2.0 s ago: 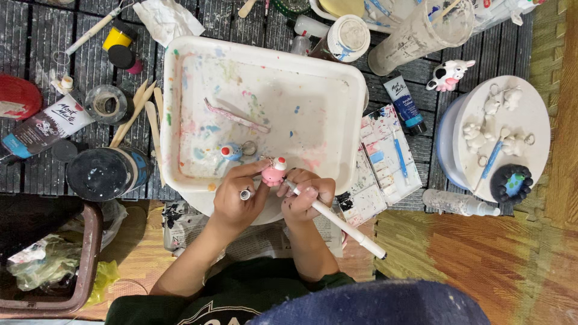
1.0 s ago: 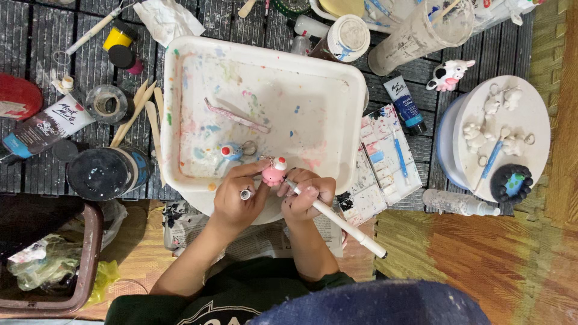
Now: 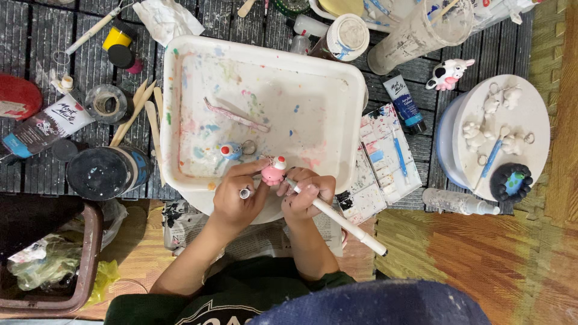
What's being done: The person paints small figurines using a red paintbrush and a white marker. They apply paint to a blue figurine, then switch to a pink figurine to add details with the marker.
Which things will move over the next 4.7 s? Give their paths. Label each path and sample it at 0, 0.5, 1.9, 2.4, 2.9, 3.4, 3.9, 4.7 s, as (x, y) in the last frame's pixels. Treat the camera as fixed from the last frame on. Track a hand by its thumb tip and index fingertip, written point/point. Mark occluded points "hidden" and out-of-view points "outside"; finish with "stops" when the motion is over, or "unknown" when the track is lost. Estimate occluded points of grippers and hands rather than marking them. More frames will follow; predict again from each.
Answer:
white marker: (336, 217) (335, 216) (335, 217) (336, 216) (335, 217) (349, 207) (345, 201) (337, 206)
right hand: (312, 185)/(308, 182) (312, 184)/(308, 182) (310, 188)/(307, 184) (312, 187)/(308, 183) (311, 186)/(307, 182) (343, 185)/(328, 179) (322, 180)/(310, 175) (307, 182)/(301, 177)

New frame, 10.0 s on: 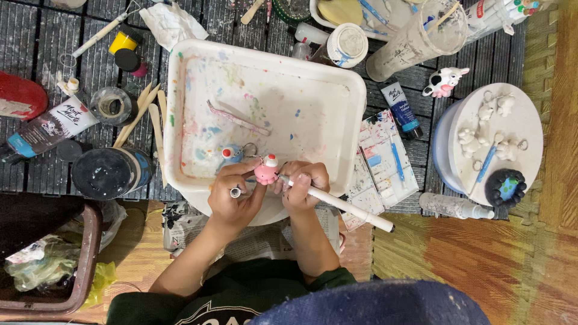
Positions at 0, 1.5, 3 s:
white marker: (336, 202) (335, 203) (332, 216)
right hand: (304, 178)/(298, 175) (304, 178)/(299, 175) (315, 190)/(306, 182)

